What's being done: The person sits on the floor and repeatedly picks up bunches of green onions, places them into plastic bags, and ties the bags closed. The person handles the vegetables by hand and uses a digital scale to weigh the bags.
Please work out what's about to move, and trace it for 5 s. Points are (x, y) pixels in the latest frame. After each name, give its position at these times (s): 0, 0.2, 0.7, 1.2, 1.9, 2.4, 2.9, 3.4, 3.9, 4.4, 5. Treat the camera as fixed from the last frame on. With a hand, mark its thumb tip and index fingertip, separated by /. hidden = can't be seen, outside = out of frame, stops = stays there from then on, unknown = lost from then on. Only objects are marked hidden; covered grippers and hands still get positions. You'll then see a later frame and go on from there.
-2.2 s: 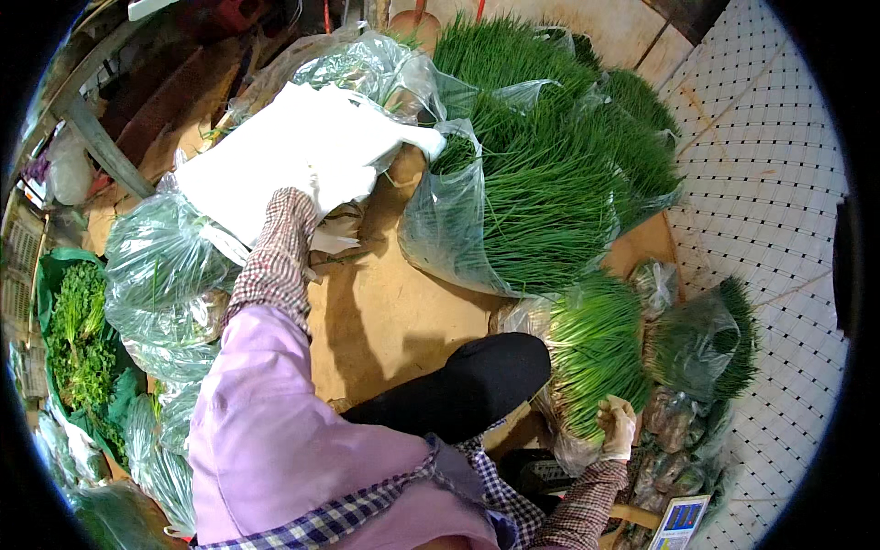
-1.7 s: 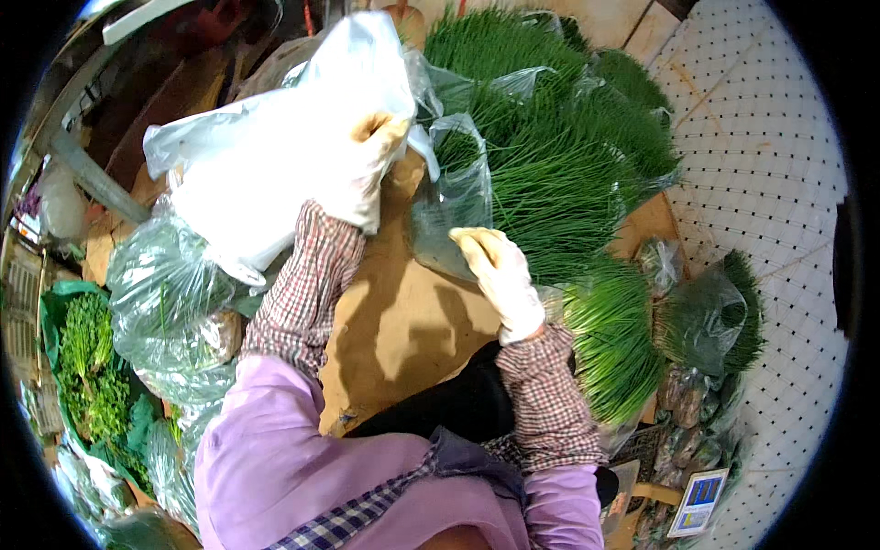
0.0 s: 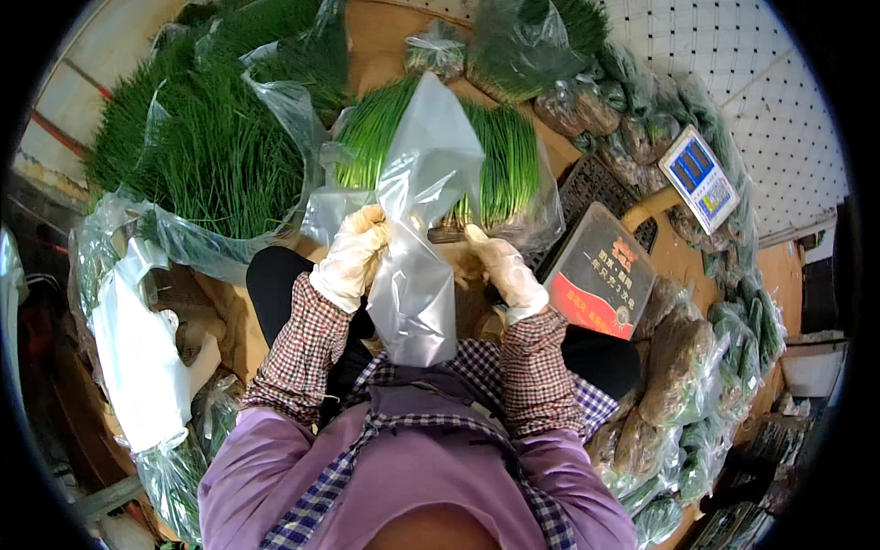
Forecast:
clear plastic bag: (417, 227) (428, 240) (457, 266) (481, 201) (649, 169) (647, 285) (629, 279) (629, 279) (629, 279) (629, 279) (639, 245)
bunch of green onions: hidden hidden hidden hidden hidden hidden hidden (523, 172) (558, 149) (510, 196) (552, 219)
left hand: (395, 224)/(407, 207) (405, 239)/(418, 227) (443, 230)/(431, 231) (332, 136)/(329, 130) (555, 159)/(566, 154) (623, 250)/(632, 208) (494, 262)/(490, 243) (493, 283)/(491, 268) (485, 190)/(495, 204) (502, 313)/(488, 261) (570, 139)/(567, 149)
right hand: (485, 221)/(458, 237) (491, 208)/(461, 208) (486, 228)/(497, 234) (616, 241)/(614, 225) (708, 301)/(706, 287) (706, 342)/(718, 323) (524, 210)/(537, 199) (505, 222)/(544, 194) (540, 172)/(537, 169) (500, 229)/(512, 217) (597, 268)/(607, 230)

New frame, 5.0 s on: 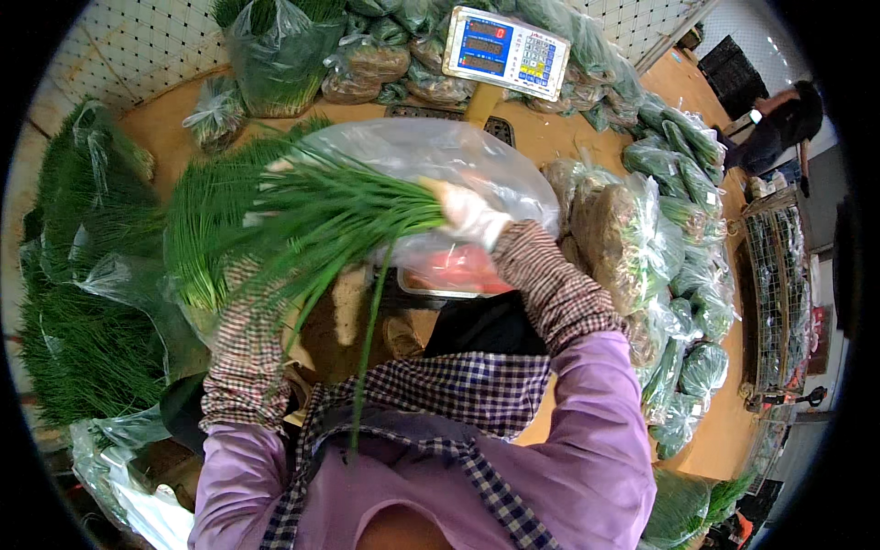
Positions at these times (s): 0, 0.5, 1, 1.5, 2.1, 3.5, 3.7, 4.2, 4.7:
clear plastic bag: (447, 179) (413, 160) (442, 183) (437, 210) (437, 210) (437, 210) (437, 210) (437, 210) (452, 206)
bunch of green onions: (360, 209) (441, 191) (455, 214) stops
bunch of green onions: hidden hidden hidden hidden (332, 177) (270, 204) (296, 195) (264, 242) (215, 276)
left hand: (290, 144)/(301, 151) (312, 77)/(313, 71) (360, 79)/(363, 72) (183, 180)/(189, 171) (308, 279)/(309, 272) (302, 250)/(304, 244) (265, 271)/(277, 266) (321, 307)/(297, 282) (344, 142)/(348, 142)
right hand: (433, 223)/(417, 180) (518, 201)/(524, 188) (557, 203)/(554, 188) (316, 290)/(318, 286) (334, 214)/(365, 172) (280, 212)/(285, 211) (305, 223)/(313, 217) (280, 293)/(290, 262) (337, 275)/(316, 231)

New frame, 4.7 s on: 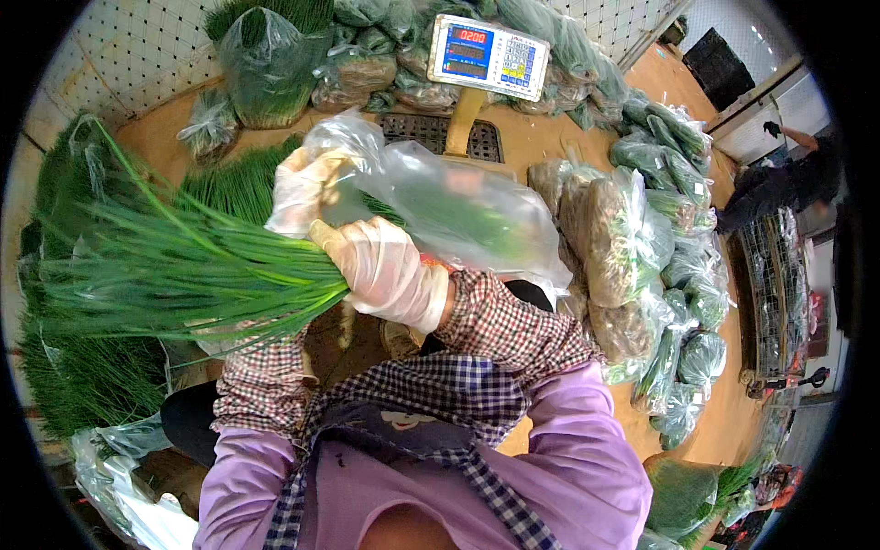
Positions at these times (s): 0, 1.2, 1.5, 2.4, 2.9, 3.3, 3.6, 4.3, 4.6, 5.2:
bunch of green onions: hidden (268, 234) (283, 228) (277, 216) (275, 226) (280, 226) (276, 221) (288, 203) (283, 208) (275, 237)
left hand: (341, 145)/(345, 146) (237, 301)/(195, 307) (231, 301)/(193, 305) (268, 274)/(235, 262) (279, 275)/(232, 245) (276, 281)/(237, 257) (253, 286)/(231, 274) (300, 285)/(299, 281) (289, 273)/(295, 279) (293, 291)/(295, 294)
right hand: (336, 271)/(316, 228) (281, 280)/(295, 225) (291, 273)/(318, 228) (318, 271)/(300, 272) (328, 286)/(300, 280) (332, 283)/(309, 281) (322, 286)/(300, 286) (324, 287)/(316, 268) (313, 298)/(305, 271) (312, 299)/(304, 285)

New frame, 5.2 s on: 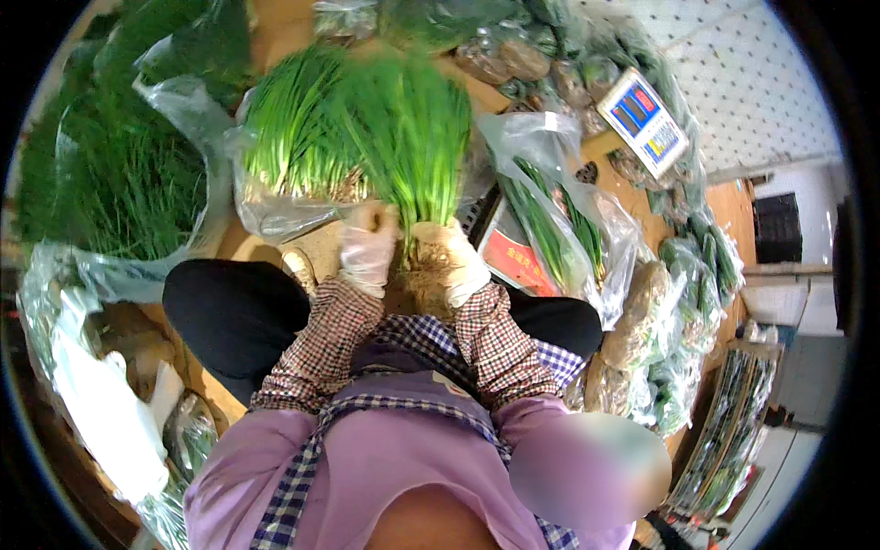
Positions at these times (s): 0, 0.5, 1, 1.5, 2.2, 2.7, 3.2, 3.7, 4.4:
clear plastic bag: (561, 213) (561, 213) (554, 172) (526, 183) stops
bunch of green onions: (419, 151) (352, 150) (535, 186) (525, 187) stops
bunch of green onions: hidden hidden hidden hidden (374, 148) (396, 140) (360, 157) (411, 122) (408, 120)
left hand: (384, 209)/(381, 213) (480, 129)/(475, 129) (542, 54)/(534, 59) outside (339, 204)/(308, 183) (341, 162)/(342, 180) (390, 235)/(374, 220) (352, 202)/(340, 177) (390, 135)/(376, 125)
right hand: (424, 228)/(417, 211) (469, 180)/(476, 116) (576, 237)/(586, 230) (467, 205)/(451, 211) (359, 195)/(402, 174) (401, 197)/(396, 195) (369, 203)/(350, 214) (437, 182)/(382, 166) (455, 224)/(398, 202)

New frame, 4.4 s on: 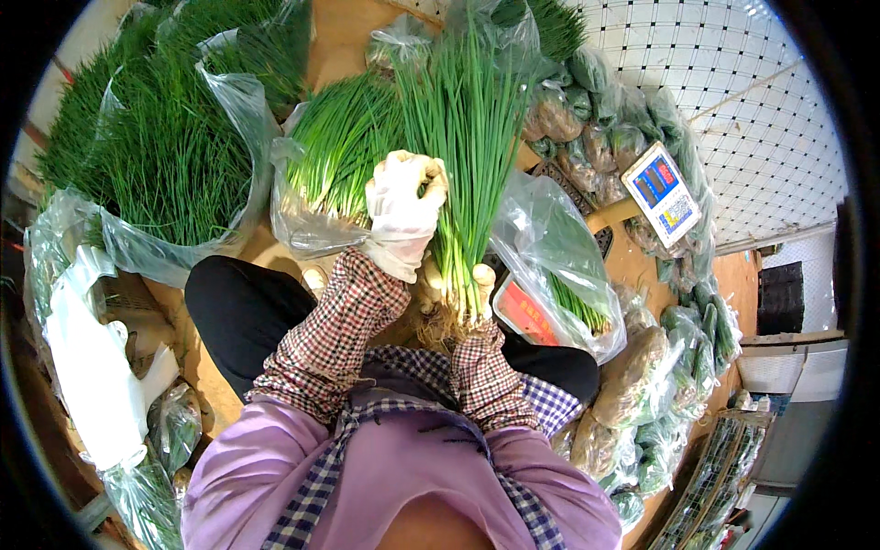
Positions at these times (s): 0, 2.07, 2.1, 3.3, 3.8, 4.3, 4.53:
clear plastic bag: (557, 261) (549, 241) (550, 235) (564, 264) stops
bunch of green onions: (462, 172) (546, 233) (552, 244) hidden hidden hidden hidden
bunch of green onions: hidden hidden hidden (426, 161) (448, 144) (494, 154) (499, 161)
left hand: (444, 182)/(434, 171) (558, 155)/(558, 161) (566, 155)/(564, 159) (353, 208)/(352, 203) (404, 217)/(403, 206) (488, 218)/(482, 216) (432, 248)/(416, 214)
right hand: (486, 273)/(438, 244) (575, 267)/(572, 259) (592, 281)/(591, 273) (445, 196)/(423, 191) (443, 214)/(441, 196) (475, 235)/(501, 208) (496, 235)/(524, 197)

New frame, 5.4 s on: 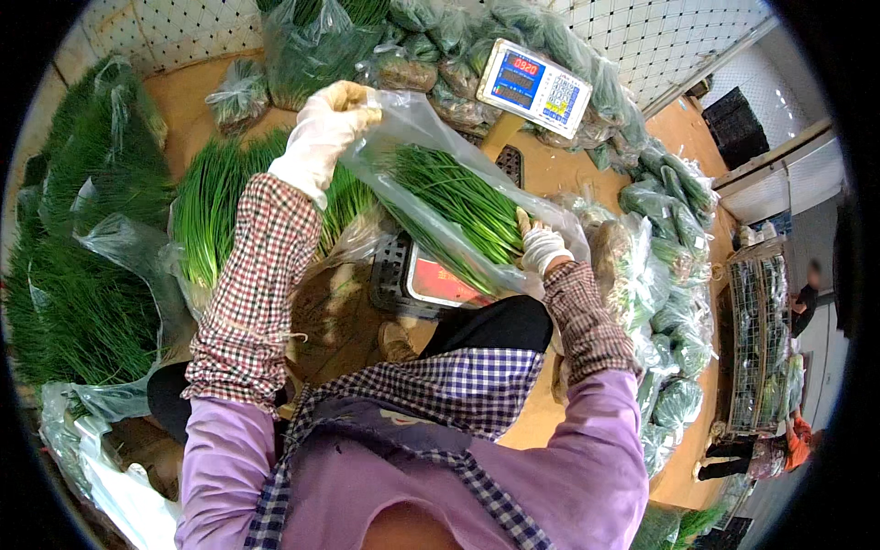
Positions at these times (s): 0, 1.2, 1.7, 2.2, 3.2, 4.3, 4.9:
clear plastic bag: (457, 195) (466, 221) (466, 221) (485, 211) (470, 226) (437, 242) (435, 234)
bunch of green onions: hidden (215, 237) (253, 207) (251, 238) hidden hidden hidden
left hand: (381, 113)/(375, 99) (205, 284)/(200, 286) (251, 244)/(273, 239) (377, 159)/(374, 147) (514, 29)/(523, 47) (422, 195)/(428, 193) (403, 169)/(415, 175)
right hand: (518, 256)/(522, 208) (238, 278)/(247, 270) (268, 256)/(262, 254) (383, 230)/(376, 203) (645, 223)/(637, 209) (500, 238)/(498, 248) (489, 258)/(469, 242)

